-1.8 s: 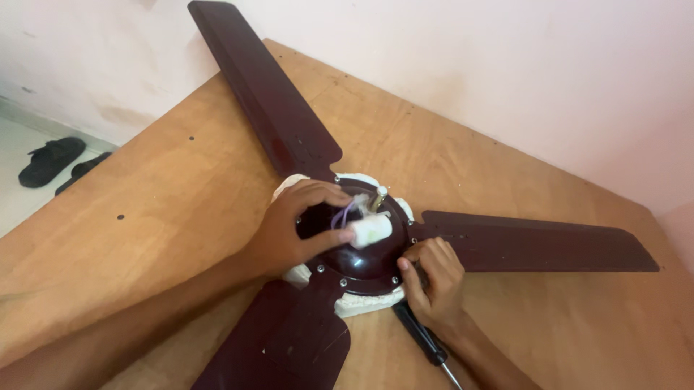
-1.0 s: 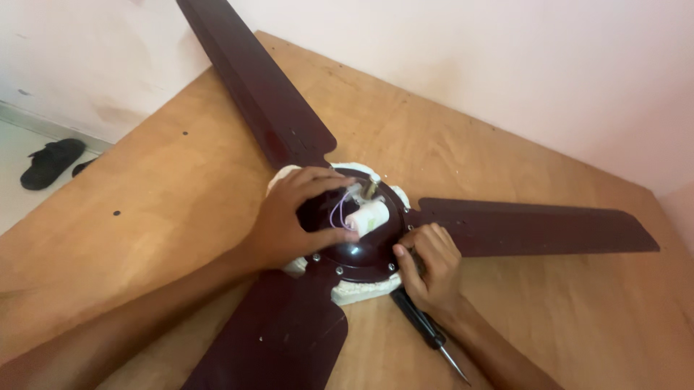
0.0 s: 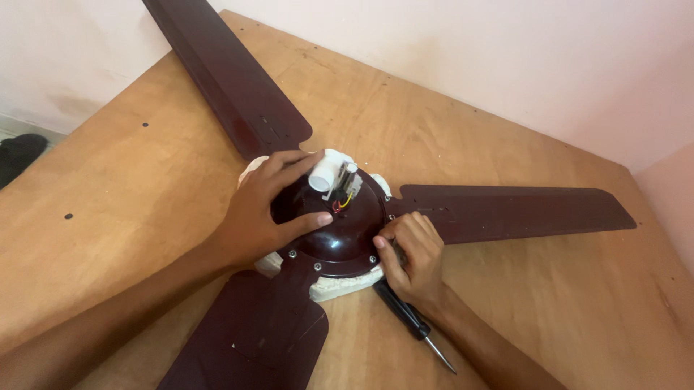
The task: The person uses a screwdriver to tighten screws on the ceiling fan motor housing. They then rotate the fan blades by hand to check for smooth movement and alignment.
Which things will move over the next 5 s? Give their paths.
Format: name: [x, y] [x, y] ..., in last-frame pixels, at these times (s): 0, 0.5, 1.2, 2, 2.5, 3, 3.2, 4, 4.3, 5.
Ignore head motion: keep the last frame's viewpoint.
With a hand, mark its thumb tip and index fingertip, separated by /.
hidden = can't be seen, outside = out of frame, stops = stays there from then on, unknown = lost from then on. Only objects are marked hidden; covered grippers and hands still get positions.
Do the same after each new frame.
fan shaft with white capacitor and wires: [331, 178] [327, 181] [355, 181] [355, 198] [328, 193] [337, 175] [329, 186] [357, 194] [349, 177] [325, 191]
left hand: [326, 223]/[322, 156] [326, 220]/[314, 158] [327, 233]/[325, 166] [316, 215]/[312, 190] [324, 221]/[318, 165] [326, 217]/[314, 158] [319, 208]/[310, 168] [321, 215]/[322, 187] [319, 212]/[310, 158] [309, 201]/[303, 179]

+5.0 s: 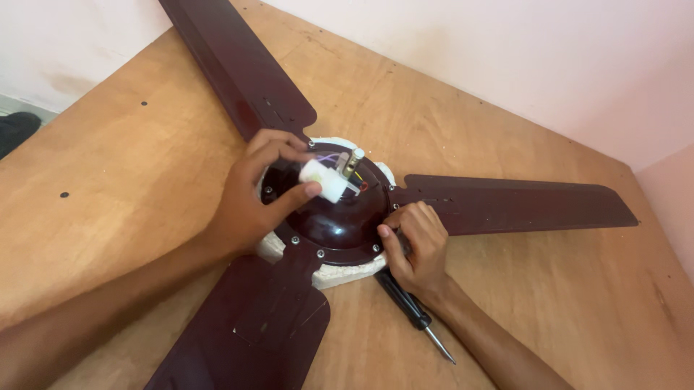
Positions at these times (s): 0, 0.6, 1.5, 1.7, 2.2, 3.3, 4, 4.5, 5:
fan shaft with white capacitor and wires: [331, 179] [338, 165] [333, 167] [343, 186] [339, 160] hidden hidden [404, 181] [440, 180]
left hand: [315, 189]/[308, 166] [335, 205]/[319, 134] [335, 205]/[314, 128] [337, 209]/[322, 137] [328, 206]/[315, 141] unknown
right hand: [381, 225]/[388, 230] [384, 224]/[389, 228] [384, 221]/[391, 227] [384, 220]/[390, 225] [377, 220]/[385, 225] [313, 217]/[327, 220] [371, 215]/[381, 218] [443, 232]/[453, 239] [445, 237]/[451, 243]

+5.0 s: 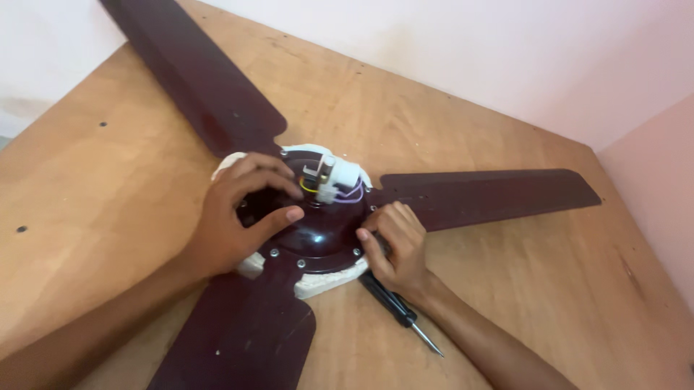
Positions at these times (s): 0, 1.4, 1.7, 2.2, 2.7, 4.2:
fan shaft with white capacitor and wires: [337, 177] [279, 213] [291, 187] [290, 211] [254, 199] [255, 200]
left hand: [301, 216]/[293, 181] [262, 231]/[247, 203] [258, 227]/[225, 175] [263, 230]/[248, 206] [267, 233]/[234, 166] [269, 234]/[221, 148]
right hand: [359, 229]/[367, 233] [328, 234]/[335, 237] [326, 235]/[334, 237] [328, 234]/[336, 237] [325, 232]/[333, 236] [325, 229]/[332, 232]

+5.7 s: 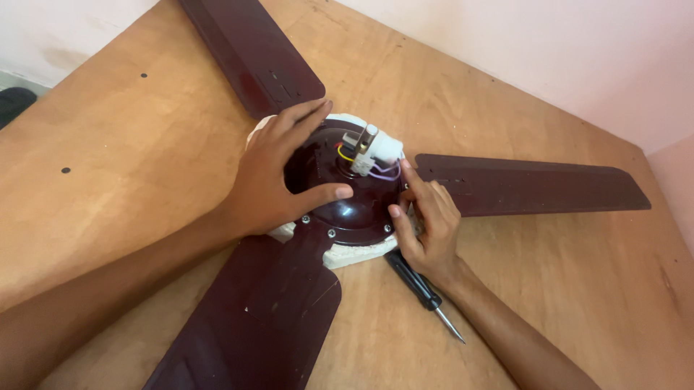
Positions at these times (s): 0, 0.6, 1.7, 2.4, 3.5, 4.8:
fan shaft with white capacitor and wires: [376, 149] [339, 154] [341, 154] [344, 154] [338, 147] [347, 164]
left hand: [346, 196]/[331, 112] [332, 178]/[318, 139] [345, 191]/[336, 124] [343, 184]/[318, 101] [341, 186]/[322, 118] [337, 185]/[324, 128]

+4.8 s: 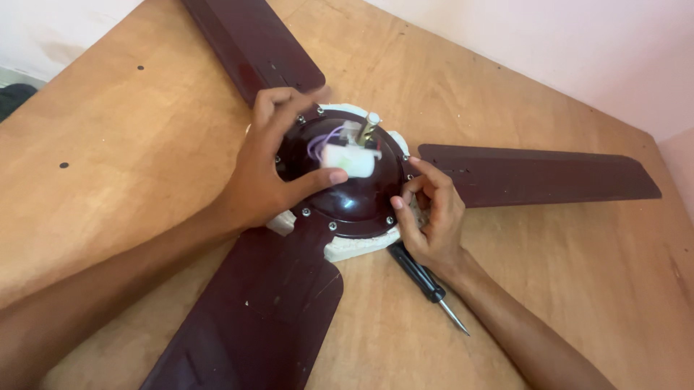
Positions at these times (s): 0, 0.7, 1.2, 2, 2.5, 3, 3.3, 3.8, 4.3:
fan shaft with white capacitor and wires: [349, 155] [363, 164] [344, 141] [338, 148] [364, 132] [367, 162] [362, 130] [371, 159] [342, 138]
left hand: [339, 177]/[324, 118] [340, 176]/[332, 153] [332, 157]/[323, 138] [330, 166]/[333, 134] [329, 162]/[328, 148] [331, 157]/[325, 154] [336, 160]/[334, 131] [329, 167]/[322, 173] [311, 127]/[308, 144]

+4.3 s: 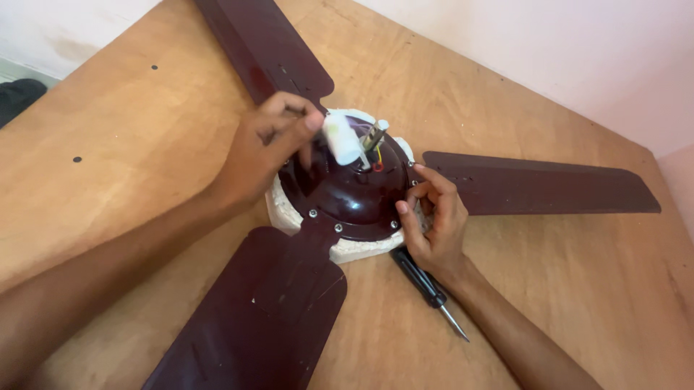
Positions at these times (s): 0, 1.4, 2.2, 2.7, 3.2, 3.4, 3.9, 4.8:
fan shaft with white capacitor and wires: [349, 141] [371, 165] [350, 156] [350, 161] [351, 163] [380, 154] [375, 162] [369, 134]
left hand: [319, 129]/[315, 146] [314, 119]/[319, 101] [298, 108]/[327, 141] [285, 102]/[321, 114] [307, 119]/[323, 96] [313, 124]/[329, 106] [317, 127]/[329, 147] [311, 124]/[324, 126]

